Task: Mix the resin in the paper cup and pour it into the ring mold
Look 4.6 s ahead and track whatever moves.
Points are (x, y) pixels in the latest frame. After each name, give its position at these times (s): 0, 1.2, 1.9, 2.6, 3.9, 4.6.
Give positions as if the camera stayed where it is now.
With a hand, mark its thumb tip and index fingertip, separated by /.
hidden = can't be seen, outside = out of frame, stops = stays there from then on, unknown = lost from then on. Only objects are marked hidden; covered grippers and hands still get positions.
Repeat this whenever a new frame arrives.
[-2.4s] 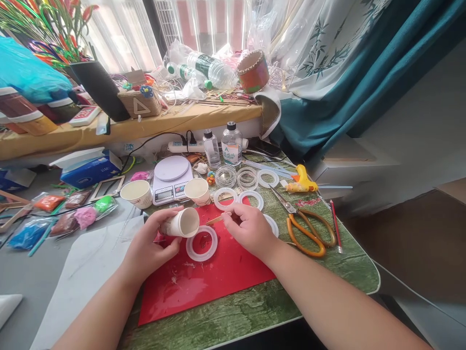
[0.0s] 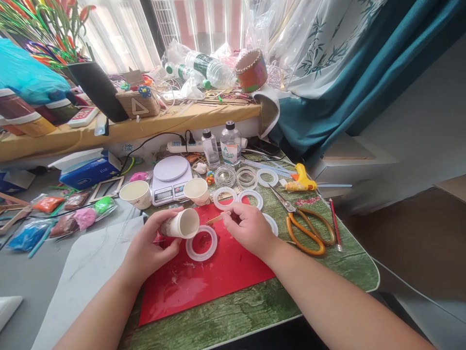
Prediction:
left hand: (179, 237)/(178, 215) (180, 235)/(181, 213) (183, 236)/(184, 214) (183, 236)/(183, 213) (155, 233)/(135, 212) (163, 280)/(150, 255)
right hand: (224, 215)/(223, 222) (224, 216)/(230, 226) (225, 215)/(232, 226) (225, 215)/(232, 226) (224, 218)/(229, 227) (221, 227)/(225, 236)

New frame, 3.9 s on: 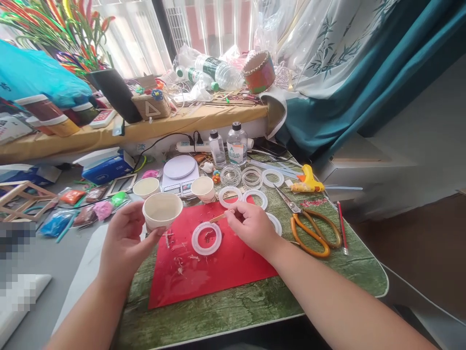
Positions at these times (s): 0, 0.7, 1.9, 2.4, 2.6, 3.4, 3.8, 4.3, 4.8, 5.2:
left hand: (165, 225)/(147, 205) (170, 270)/(159, 246) (174, 264)/(168, 241) stops
right hand: (228, 214)/(233, 224) (225, 223)/(229, 232) stops

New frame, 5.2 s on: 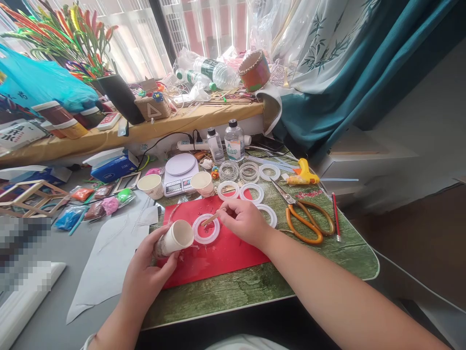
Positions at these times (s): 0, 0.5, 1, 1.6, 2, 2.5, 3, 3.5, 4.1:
left hand: (176, 249)/(169, 229) (175, 249)/(170, 229) (176, 249)/(170, 229) (173, 249)/(165, 230) (169, 248)/(160, 231) (168, 248)/(159, 232) (168, 250)/(159, 232) (168, 251)/(159, 233) (165, 245)/(155, 227)
right hand: (220, 215)/(224, 222) (220, 215)/(224, 222) (219, 215)/(223, 223) (219, 213)/(223, 221) (220, 212)/(224, 220) (212, 219)/(215, 228) (210, 222)/(208, 230) (215, 216)/(216, 223) (222, 201)/(225, 211)

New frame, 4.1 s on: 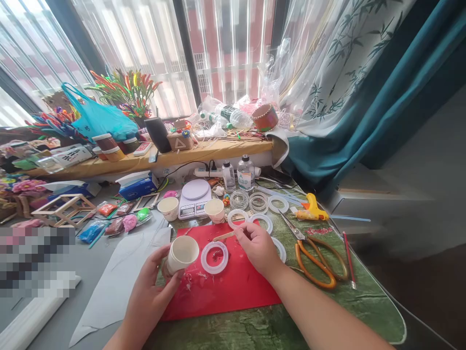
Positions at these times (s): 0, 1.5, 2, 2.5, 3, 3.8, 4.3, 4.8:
left hand: (179, 267)/(171, 247) (188, 238)/(180, 221) (188, 239)/(180, 222) (187, 237)/(179, 221) (189, 239)/(181, 223) stops

